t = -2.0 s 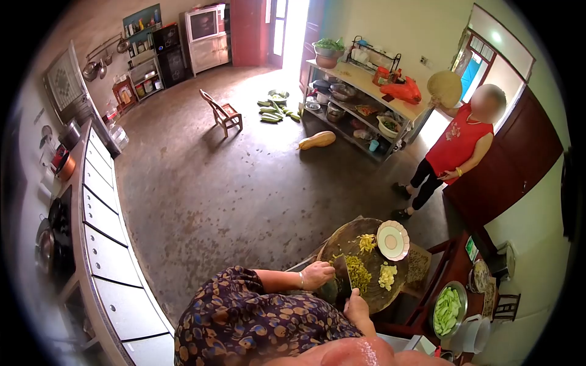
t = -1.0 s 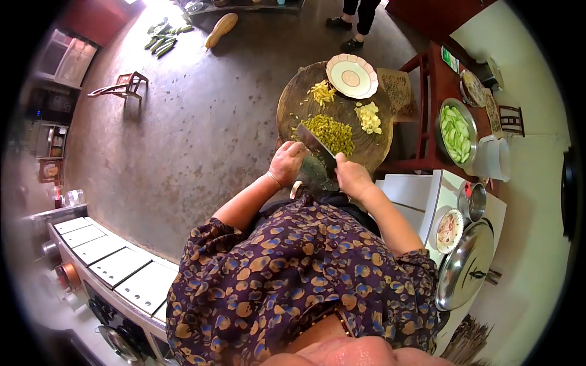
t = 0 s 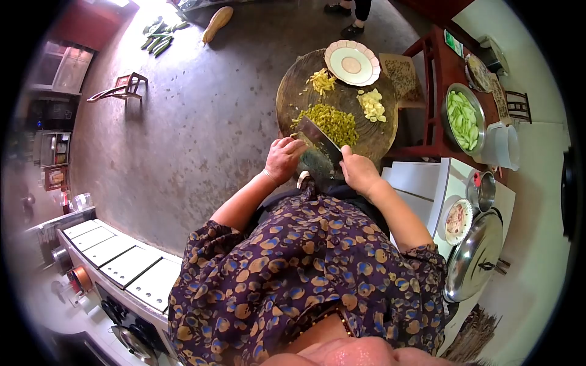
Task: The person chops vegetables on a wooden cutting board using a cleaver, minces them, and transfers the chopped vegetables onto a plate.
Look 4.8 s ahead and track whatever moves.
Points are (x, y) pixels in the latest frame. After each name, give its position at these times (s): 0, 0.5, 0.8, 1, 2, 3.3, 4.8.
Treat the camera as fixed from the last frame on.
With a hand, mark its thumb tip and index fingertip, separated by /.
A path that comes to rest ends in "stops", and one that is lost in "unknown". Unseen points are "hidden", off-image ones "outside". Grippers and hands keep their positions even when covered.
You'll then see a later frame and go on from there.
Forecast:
left hand: (299, 155)/(306, 147) (298, 155)/(307, 147) (300, 155)/(307, 148) (299, 157)/(307, 149) (302, 157)/(309, 150) (297, 145)/(295, 140) (302, 143)/(300, 141)

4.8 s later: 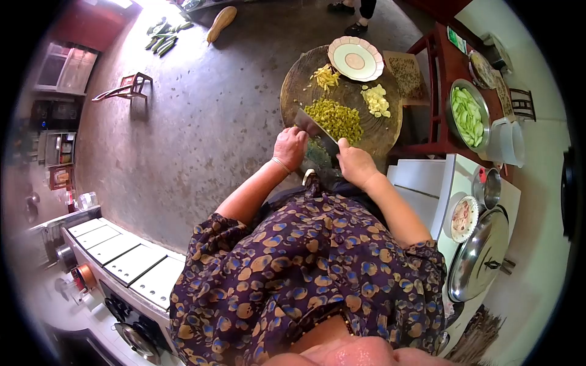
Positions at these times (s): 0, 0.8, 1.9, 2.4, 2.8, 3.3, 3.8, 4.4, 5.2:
steel cleaver with wooden handle: (320, 134) (324, 139) (321, 140) (320, 141) (327, 135) (332, 133) (371, 137) (380, 149) (386, 162)
pile of chopped green beans: (335, 120) (335, 120) (335, 120) (335, 120) (335, 120) (337, 123) (327, 120) (337, 128) (347, 132)
left hand: (306, 139)/(304, 137) (301, 151)/(299, 151) (301, 149)/(297, 144) (302, 148)/(299, 147) (311, 145)/(306, 140) (304, 152)/(299, 150) (341, 159)/(361, 142) (333, 123)/(331, 102) (331, 93)/(344, 99)
right hand: (340, 156)/(345, 149) (347, 165)/(351, 159) (346, 163)/(350, 157) (343, 163)/(347, 158) (350, 159)/(355, 151) (355, 156)/(360, 148) (377, 150)/(376, 145) (387, 163)/(383, 156) (388, 176)/(386, 172)

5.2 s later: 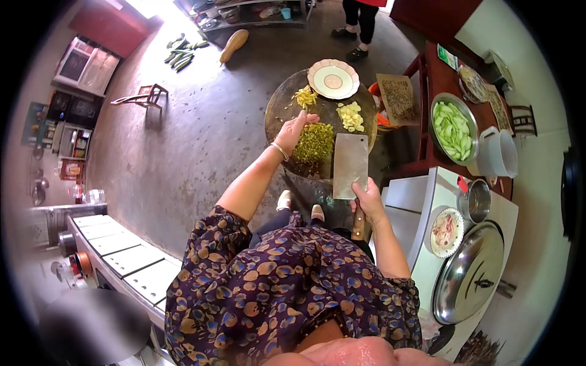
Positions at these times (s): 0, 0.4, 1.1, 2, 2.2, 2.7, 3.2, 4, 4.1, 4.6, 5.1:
steel cleaver with wooden handle: (352, 170) (345, 185) (307, 179) (292, 175) (297, 165) (329, 109) (337, 102) (347, 174) (346, 173) (336, 157) (323, 149)
pile of chopped green beans: (313, 143) (310, 139) (312, 141) (307, 142) (310, 136) (334, 82) (342, 74) (333, 78) stops
left hand: (298, 109)/(314, 115) (293, 127)/(288, 109) (308, 165)/(303, 125) (300, 162)/(296, 129) (307, 152)/(301, 119) (341, 98)/(327, 68) (346, 83)/(338, 63) (286, 106)/(290, 110) (289, 114)/(291, 111) (319, 146)/(327, 118) (326, 143)/(329, 122)
right hand: (352, 183)/(353, 181) (342, 198)/(345, 196) (299, 188)/(302, 187) (286, 180)/(289, 178) (291, 171)/(294, 168) (326, 112)/(328, 111) (340, 111)/(340, 109) (340, 187)/(344, 185) (338, 186)/(342, 185) (327, 169)/(331, 170) (313, 160)/(318, 160)

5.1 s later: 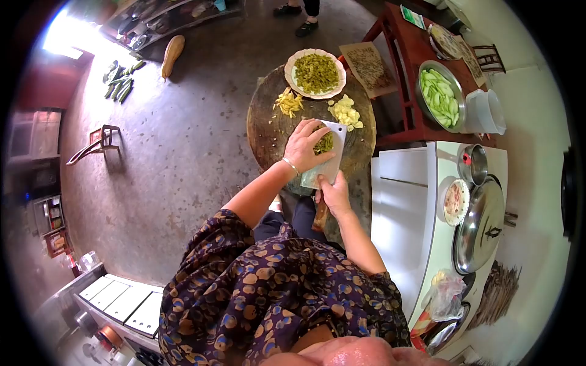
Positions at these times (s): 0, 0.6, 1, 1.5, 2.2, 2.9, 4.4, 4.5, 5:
steel cleaver with wooden handle: (326, 160) (324, 141) (336, 85) (358, 103) (383, 121) (385, 159) (310, 171) (309, 175) (282, 171)
left hand: (331, 154)/(328, 128) (334, 134)/(325, 108) (346, 80)/(339, 56) (332, 65)/(329, 59) (338, 68)/(335, 66) (354, 84)/(352, 84) (259, 156)/(261, 140) (258, 159)/(262, 139) (260, 162)/(263, 141)
right hand: (320, 175)/(324, 173) (322, 161)/(325, 158) (330, 96)/(332, 95) (358, 119)/(361, 118) (383, 140)/(385, 141) (383, 182)/(384, 179) (319, 189)/(319, 186) (314, 191)/(313, 189) (286, 186)/(286, 184)

